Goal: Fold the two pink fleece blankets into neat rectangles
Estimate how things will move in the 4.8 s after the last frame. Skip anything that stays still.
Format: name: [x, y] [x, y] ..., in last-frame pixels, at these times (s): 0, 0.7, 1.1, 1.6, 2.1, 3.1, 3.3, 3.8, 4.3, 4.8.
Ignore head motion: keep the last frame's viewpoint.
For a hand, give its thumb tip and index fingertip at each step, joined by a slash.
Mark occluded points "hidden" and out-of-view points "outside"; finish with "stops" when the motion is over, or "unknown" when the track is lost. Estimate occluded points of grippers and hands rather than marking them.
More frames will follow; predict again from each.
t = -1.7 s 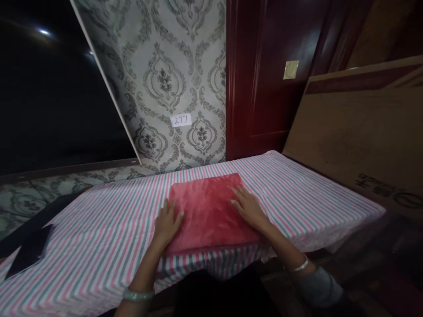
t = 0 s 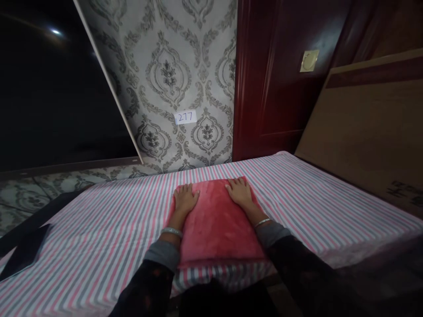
left hand: [196, 190]/[190, 183] [219, 218]/[212, 201] [219, 216]/[211, 201] [212, 222]/[209, 207] [204, 229]/[201, 211] [198, 196]/[196, 188] [199, 191]/[195, 183] [199, 193]/[194, 185] [220, 188]/[218, 179] [220, 191]/[218, 184]
right hand: [227, 185]/[229, 180] [213, 197]/[211, 187] [214, 196]/[212, 186] [222, 222]/[218, 208] [222, 222]/[217, 208] [234, 226]/[231, 210] [233, 228]/[231, 211] [233, 227]/[230, 211] [229, 193]/[230, 181] [227, 199]/[228, 187]

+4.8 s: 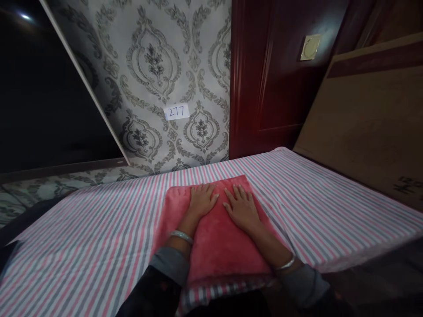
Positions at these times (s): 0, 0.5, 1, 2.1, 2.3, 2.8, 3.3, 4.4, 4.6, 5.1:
folded pink fleece blanket: [213, 225] [213, 225] [213, 225] [213, 225] [213, 225] [216, 225] [221, 217] [208, 237] stops
left hand: [217, 194]/[215, 186] [219, 219]/[214, 198] [215, 241]/[211, 219] [178, 278]/[174, 249] [165, 282]/[173, 249] [158, 282]/[165, 252] [128, 241]/[132, 219] [191, 202]/[189, 192] [191, 202]/[187, 192] [180, 201]/[172, 194]
right hand: [225, 203]/[226, 189] [226, 209]/[227, 193] [226, 230]/[225, 213] [270, 273]/[266, 238] [281, 270]/[268, 238] [283, 262]/[268, 236] [304, 217]/[291, 198] [219, 195]/[219, 186] stops

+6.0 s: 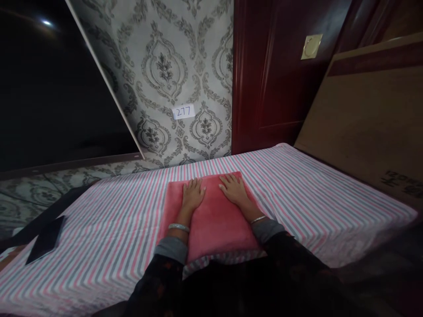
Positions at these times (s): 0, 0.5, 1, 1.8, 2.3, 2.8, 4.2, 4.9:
left hand: [203, 188]/[200, 180] [202, 188]/[200, 180] [203, 188]/[201, 180] [202, 188]/[201, 179] [202, 188]/[200, 180] [202, 188]/[201, 180] [168, 195]/[167, 200] [167, 250]/[163, 251]
right hand: [221, 185]/[220, 177] [205, 186]/[202, 179] [220, 182]/[220, 176] [239, 180]/[241, 183] [237, 178]/[235, 179] unknown

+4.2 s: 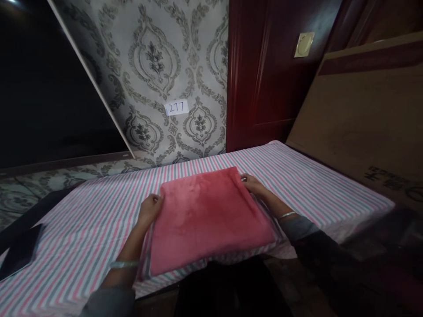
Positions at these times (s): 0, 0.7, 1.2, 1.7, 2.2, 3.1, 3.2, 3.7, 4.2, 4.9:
left hand: [161, 197]/[161, 202] [163, 257]/[158, 257] [159, 262]/[156, 261] [163, 265]/[162, 258] [156, 262]/[156, 260] [151, 234]/[153, 244] [152, 235]/[153, 246] [184, 204]/[180, 191] [177, 205]/[168, 196] [193, 190]/[186, 182]
right hand: [235, 184]/[237, 181] [258, 223]/[254, 219] [263, 224]/[260, 220] [263, 235]/[260, 232] [267, 235]/[269, 235] [262, 229]/[260, 226] [264, 229]/[260, 226] [226, 186]/[227, 173] [224, 194]/[225, 183] [216, 182]/[217, 176]

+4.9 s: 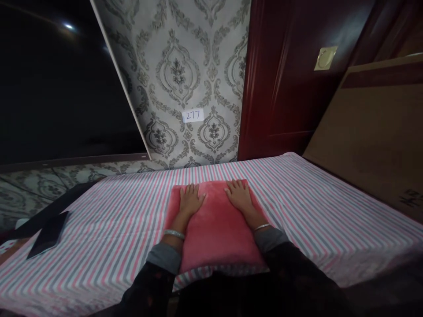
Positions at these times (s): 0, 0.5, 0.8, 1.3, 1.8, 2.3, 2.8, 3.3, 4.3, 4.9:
left hand: [203, 194]/[196, 186] [180, 194]/[175, 190] [193, 194]/[185, 186] [209, 223]/[202, 209] unknown
right hand: [227, 189]/[227, 182] [227, 189]/[228, 182] [227, 189]/[228, 183] [228, 189]/[228, 182] [229, 189]/[229, 182] [231, 216]/[231, 203] [258, 222]/[253, 211] [269, 248]/[270, 245] [231, 182]/[232, 173] [238, 188]/[243, 181]

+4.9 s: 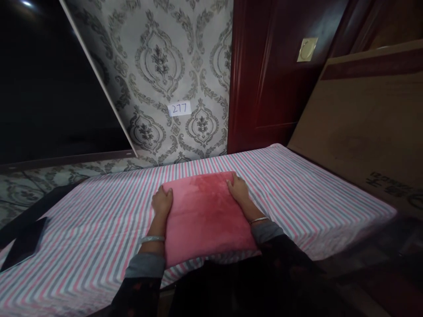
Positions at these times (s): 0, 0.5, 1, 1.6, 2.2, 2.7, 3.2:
folded pink fleece blanket: [205, 217] [206, 215] [205, 215] [206, 206] [207, 208] stops
right hand: [228, 180]/[232, 173] [226, 182]/[233, 178] [229, 176]/[231, 171] [250, 212]/[248, 204] [260, 219]/[259, 224] [261, 221]/[256, 221] [259, 227]/[256, 222]

